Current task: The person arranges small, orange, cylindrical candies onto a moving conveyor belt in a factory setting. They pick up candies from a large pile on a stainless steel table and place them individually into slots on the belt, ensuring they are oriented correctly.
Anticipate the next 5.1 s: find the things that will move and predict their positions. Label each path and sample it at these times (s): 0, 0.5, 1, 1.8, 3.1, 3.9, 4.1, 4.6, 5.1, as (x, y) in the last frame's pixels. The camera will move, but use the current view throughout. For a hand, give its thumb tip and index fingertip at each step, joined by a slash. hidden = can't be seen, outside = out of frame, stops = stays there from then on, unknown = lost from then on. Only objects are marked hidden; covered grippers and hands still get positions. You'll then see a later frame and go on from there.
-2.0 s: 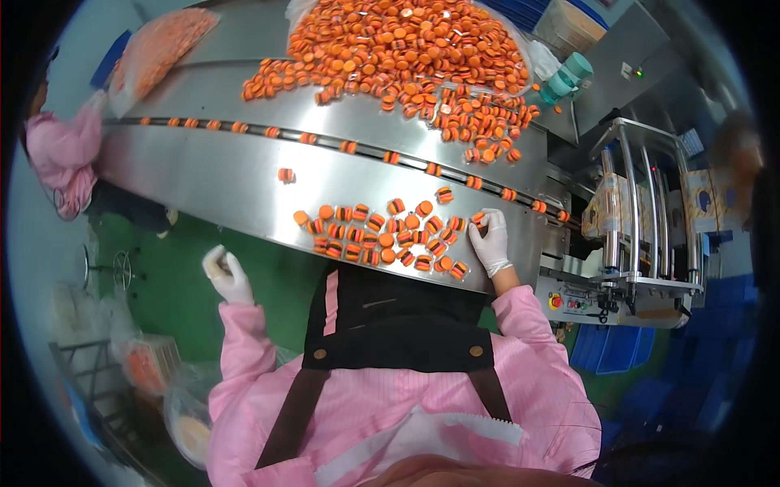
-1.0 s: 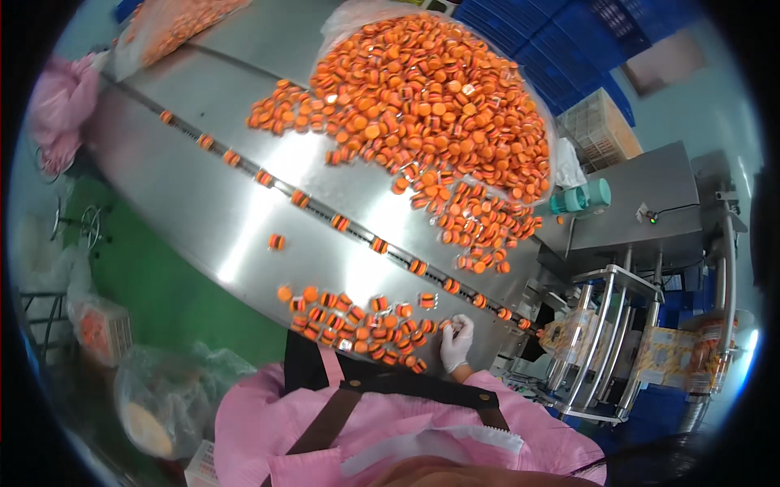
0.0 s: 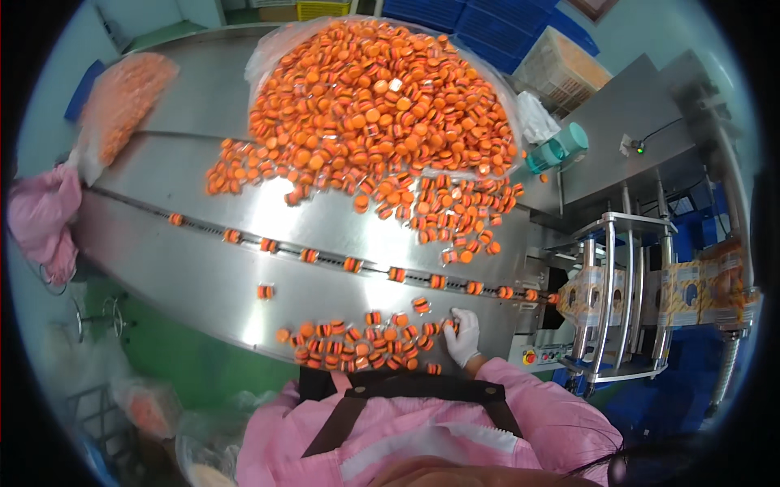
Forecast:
orange striped candy: (266, 292) (266, 292) (269, 294) (259, 244) (425, 320) stops
orange striped candy: (450, 324) (448, 347) (451, 341) (449, 340) (438, 307) (490, 324) stops
orange striped candy: (307, 329) (307, 329) (307, 329) (307, 329) (300, 275) (372, 262) (387, 272) (421, 277) (453, 282)
orange striped candy: (420, 306) (420, 306) (420, 306) (420, 306) (420, 306) (428, 317) (439, 316) (412, 310) (518, 381)
orange striped candy: (373, 319) (373, 319) (373, 319) (373, 319) (373, 319) (373, 319) (373, 319) (372, 315) (389, 289)
left hand: (297, 380)/(294, 375) (227, 353)/(228, 360) (269, 264)/(269, 259) (257, 218)/(258, 218) (303, 271)/(287, 271) (376, 261)/(363, 257) (387, 264)/(374, 255) (362, 303)/(366, 291) (369, 258)/(368, 241)
right hand: (447, 325)/(454, 311) (443, 320)/(447, 309) (449, 309)/(459, 297) (450, 315)/(458, 305) (436, 276)/(436, 265) (416, 302)/(423, 292) (423, 294)/(432, 286) (393, 265)/(399, 257) (393, 315)/(402, 302)

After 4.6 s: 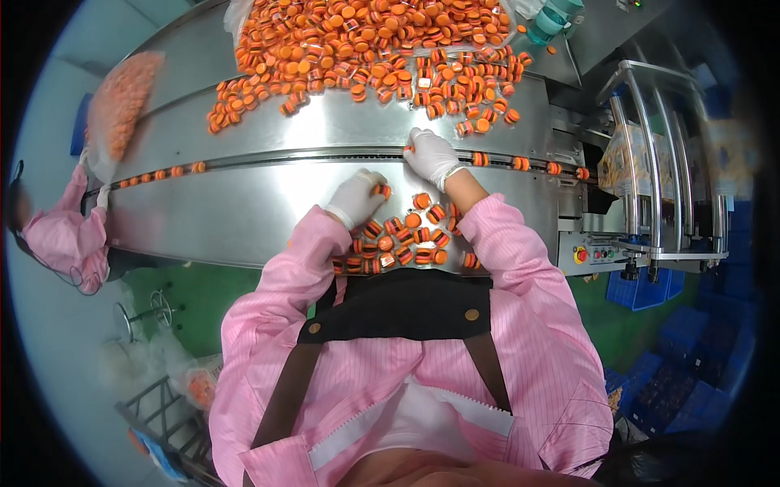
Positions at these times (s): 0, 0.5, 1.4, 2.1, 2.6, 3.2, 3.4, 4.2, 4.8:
orange striped candy: (438, 156) (476, 157) (476, 157) (476, 157) hidden hidden hidden hidden hidden
orange striped candy: (409, 150) (556, 177) (556, 177) (556, 177) (556, 177) hidden hidden hidden hidden
orange striped candy: (383, 191) (392, 153) (553, 174) (553, 174) (553, 174) (553, 174) (553, 174) hidden hidden
orange striped candy: (422, 201) (420, 196) (551, 167) (551, 167) (551, 167) (551, 167) (551, 167) hidden hidden
orange striped candy: (394, 226) (394, 226) (379, 153) (518, 162) (518, 162) (518, 162) (518, 162) (518, 162) hidden
orange striped candy: (435, 214) (435, 214) (435, 214) (420, 193) (433, 156) (478, 159) stops
orange striped candy: (413, 220) (413, 220) (413, 220) (406, 217) (386, 201) (254, 161) (210, 164) (246, 161) (246, 161)
orange striped candy: (296, 244) (296, 244) (296, 244) (296, 244) (296, 244) (296, 244) (296, 244) (296, 244) (238, 163)
left hand: (382, 197)/(384, 185) (382, 151)/(378, 135) (375, 153)/(373, 144) (412, 218)/(404, 210) (385, 204)/(389, 198) (249, 162)/(249, 157) (209, 161)/(209, 156) (295, 251)/(307, 236) (236, 160)/(237, 156)
right hand: (407, 152)/(413, 143) (416, 203)/(425, 190) (433, 193)/(429, 181) (422, 197)/(418, 187) (444, 150)/(440, 143) (458, 214)/(456, 203) stops

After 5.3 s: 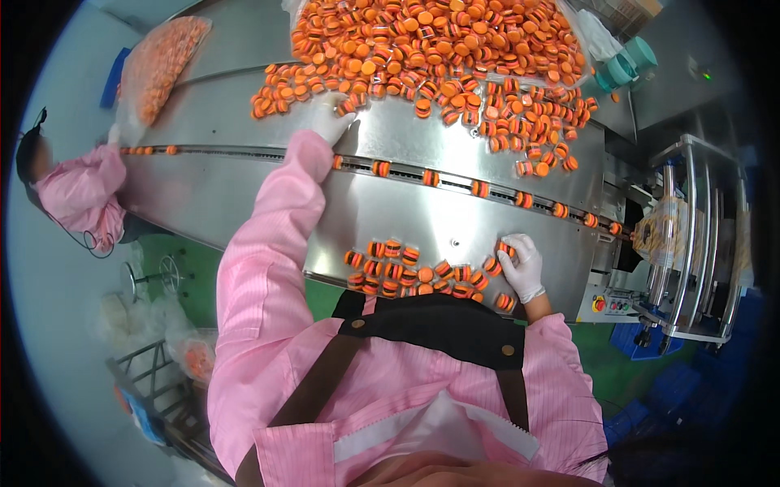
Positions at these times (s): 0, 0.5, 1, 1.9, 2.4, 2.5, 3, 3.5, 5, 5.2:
orange striped candy: (305, 155) (332, 160) (332, 160) hidden hidden hidden hidden hidden hidden hidden
orange striped candy: (506, 250) (508, 247) (470, 187) (457, 183) hidden hidden hidden hidden hidden hidden
orange striped candy: (345, 107) (271, 142) (329, 152) (456, 182) (456, 182) (456, 182) hidden hidden hidden hidden
orange striped candy: hidden hidden hidden (447, 106) (438, 122) (444, 121) (438, 171) (440, 175) hidden hidden
orange striped candy: hidden hidden hidden hidden hidden hidden (428, 106) (356, 108) (461, 183) (461, 183)
orange striped candy: hidden hidden hidden hidden hidden hidden hidden hidden (429, 96) (388, 124)
left hand: (350, 115)/(342, 96) (275, 147)/(270, 139) (338, 123)/(330, 107) (369, 121)/(364, 116) (338, 159)/(328, 138) (345, 155)/(337, 131) (422, 115)/(423, 107) (352, 110)/(354, 103) (438, 102)/(432, 85) (392, 125)/(394, 116)
right hand: (502, 252)/(505, 241) (505, 252)/(509, 241) (466, 194)/(466, 181) (444, 124)/(446, 109) (435, 128)/(438, 118) (435, 127)/(435, 120) (431, 174)/(441, 165) (432, 170)/(448, 168) (492, 147)/(491, 138) (489, 146)/(493, 136)

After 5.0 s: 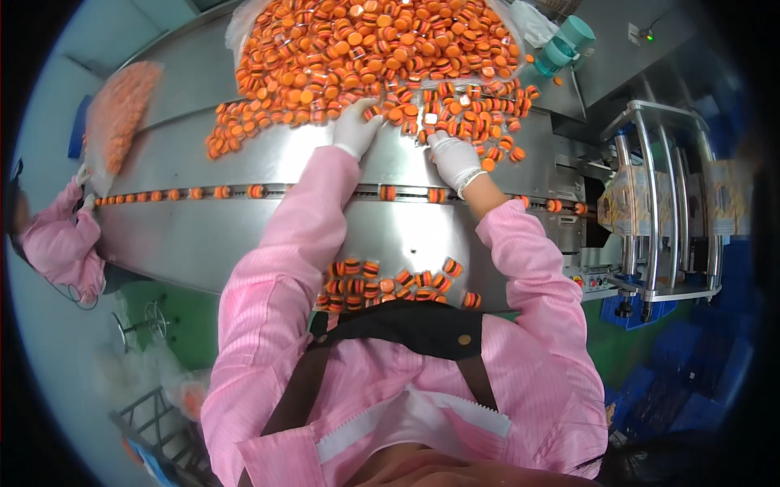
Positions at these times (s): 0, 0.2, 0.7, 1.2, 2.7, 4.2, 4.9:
orange striped candy: (369, 113) (332, 148) (285, 219) (294, 222) stops
orange striped candy: (433, 144) (431, 149) (414, 238) stops
left hand: (379, 118)/(371, 102) (336, 148)/(337, 138) (292, 216)/(289, 211) (299, 218)/(297, 215) stops
right hand: (438, 152)/(436, 144) (434, 152)/(436, 141) (408, 239)/(415, 224) (395, 107)/(399, 102) (416, 15)/(425, 25) (380, 37)/(388, 41) (356, 72)/(369, 62)

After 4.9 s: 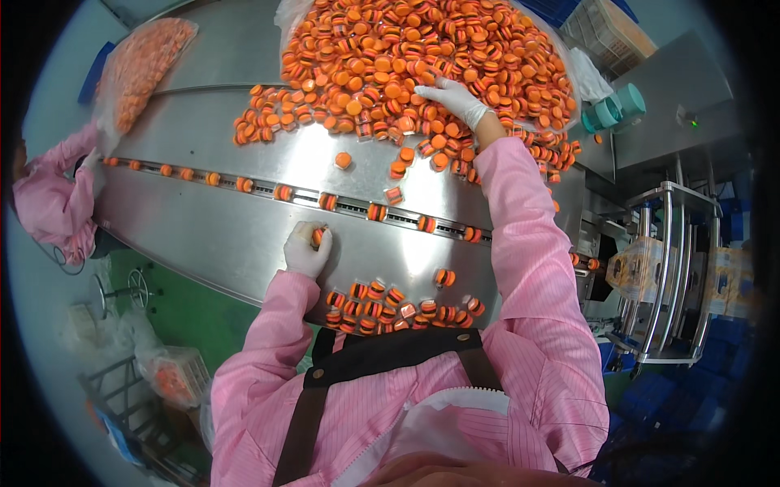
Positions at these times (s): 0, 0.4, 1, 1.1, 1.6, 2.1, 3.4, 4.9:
orange striped candy: (394, 195) (394, 195) (394, 195) (393, 196) (404, 184) (405, 186) (360, 202) hidden
orange striped candy: (344, 159) (344, 159) (344, 159) (344, 159) (344, 159) (344, 159) (344, 159) (397, 197)
right hand: (415, 89)/(425, 78) (413, 105)/(424, 83) (404, 191)/(399, 165) (396, 205)/(386, 184) (410, 187)/(401, 177) (411, 195)/(406, 185) (367, 204)/(374, 188) (400, 193)/(401, 186)

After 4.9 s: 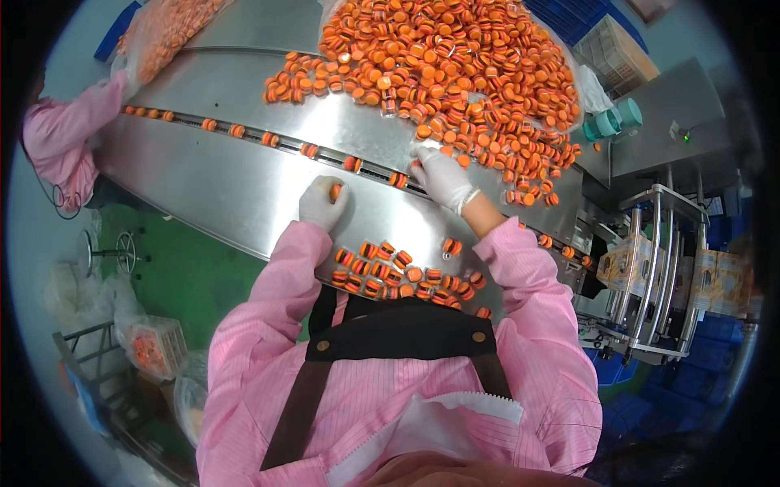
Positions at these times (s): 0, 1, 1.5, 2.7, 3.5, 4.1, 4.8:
orange striped candy: (452, 247) (452, 247) (452, 247) (447, 234) (447, 231) (452, 247) (452, 247)
orange striped candy: (416, 167) (412, 240) stops
orange striped candy: hidden (428, 138) (428, 138) (432, 143) (325, 179) (322, 189) (327, 190)
orange striped candy: hidden hidden hidden hidden hidden (507, 253) (475, 246)
left hand: (345, 188)/(340, 185) (341, 183)/(338, 180) (340, 184)/(336, 182) (402, 143)/(388, 133) (310, 171)/(313, 164) (305, 174)/(306, 167) (304, 175)/(305, 168)
right hand: (417, 165)/(418, 159) (441, 136)/(434, 121) (436, 128)/(435, 121) (439, 237)/(438, 221) (441, 237)/(439, 221) (503, 254)/(509, 240) (472, 247)/(475, 236)

